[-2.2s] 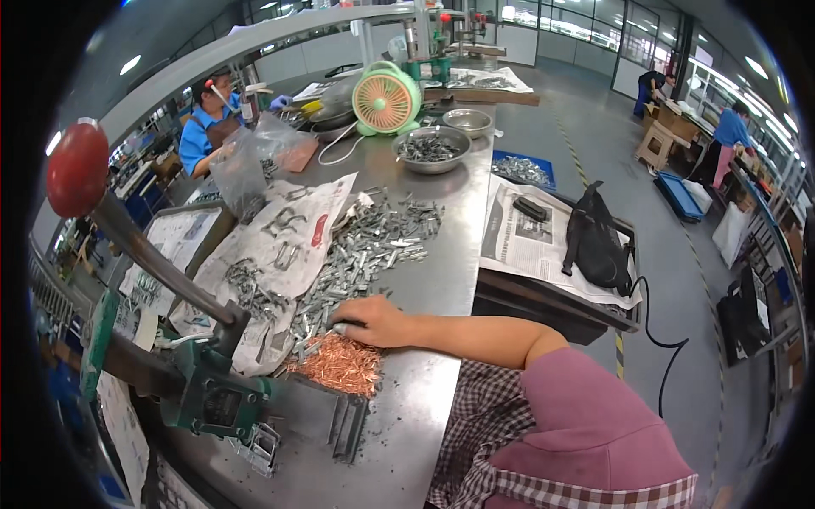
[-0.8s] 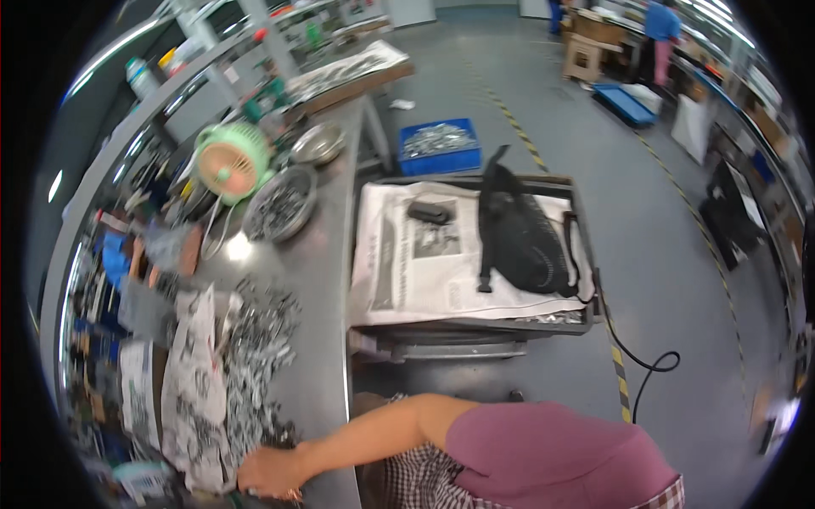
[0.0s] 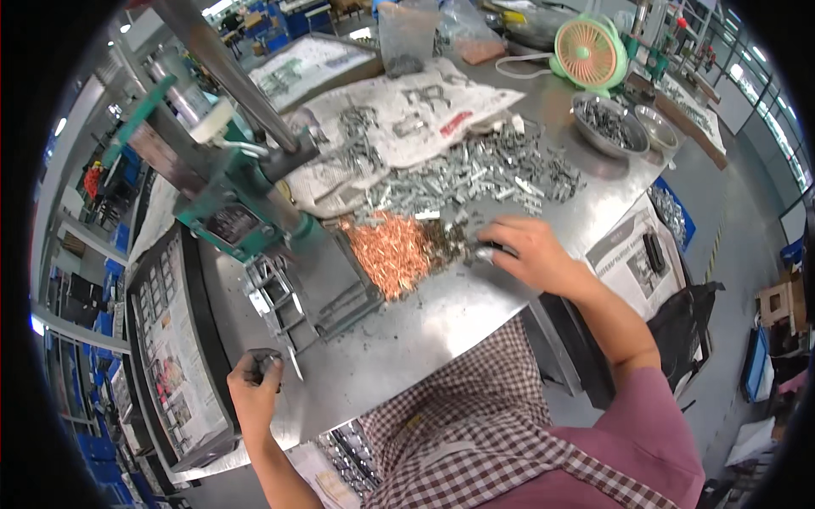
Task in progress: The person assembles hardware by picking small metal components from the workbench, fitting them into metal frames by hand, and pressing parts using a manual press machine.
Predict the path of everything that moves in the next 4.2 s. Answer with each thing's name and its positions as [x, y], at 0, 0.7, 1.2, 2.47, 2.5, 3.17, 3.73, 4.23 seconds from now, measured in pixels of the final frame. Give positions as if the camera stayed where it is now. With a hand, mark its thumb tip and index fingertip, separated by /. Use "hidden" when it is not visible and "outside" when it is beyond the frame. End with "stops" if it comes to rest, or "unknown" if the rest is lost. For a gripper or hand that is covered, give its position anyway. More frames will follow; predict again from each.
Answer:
rectangular metal buckle frame: [261, 365] [368, 352] hidden [423, 326] [423, 326] [428, 319] [434, 321] hidden
left hand: [278, 365]/[276, 361] [369, 362]/[373, 350] [339, 354]/[342, 338] [415, 324]/[420, 299] [415, 323]/[420, 300] [412, 319]/[422, 296] [421, 309]/[429, 289] [289, 321]/[286, 306]
right hand: [490, 258]/[482, 241] [463, 292]/[452, 270] [426, 291]/[421, 267] [438, 315]/[430, 311] [439, 315]/[431, 311] [446, 315]/[427, 300] [442, 306]/[425, 289] [489, 203]/[497, 201]

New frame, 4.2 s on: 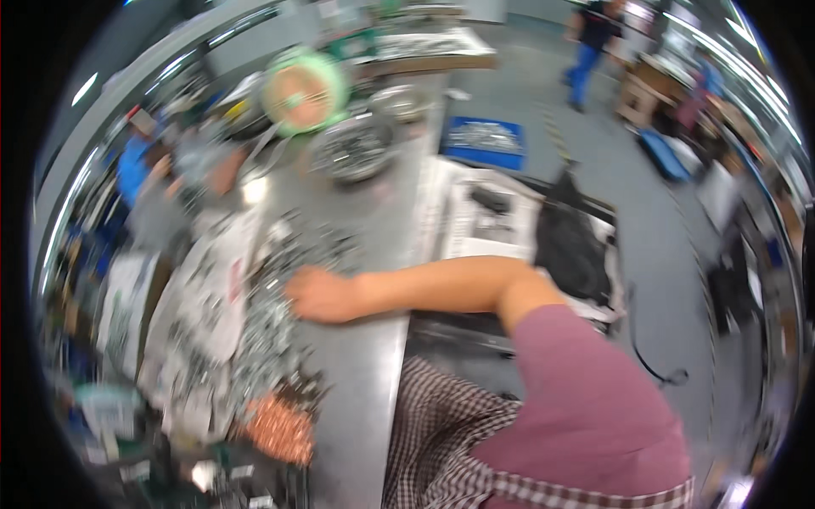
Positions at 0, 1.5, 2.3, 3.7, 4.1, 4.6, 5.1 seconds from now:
rectangular metal buckle frame: hidden [348, 458] hidden hidden hidden [315, 496] [364, 499]
left hand: outside/[266, 501] [323, 461]/[336, 441] [325, 496]/[330, 490] [304, 481]/[282, 479] [305, 491]/[281, 487] [322, 487]/[281, 482] outside/[347, 476]
right hand: [311, 316]/[315, 308] [361, 450]/[327, 454] [233, 329]/[218, 321] [325, 490]/[294, 489] [319, 495]/[303, 489] [336, 479]/[301, 488] [393, 497]/outside

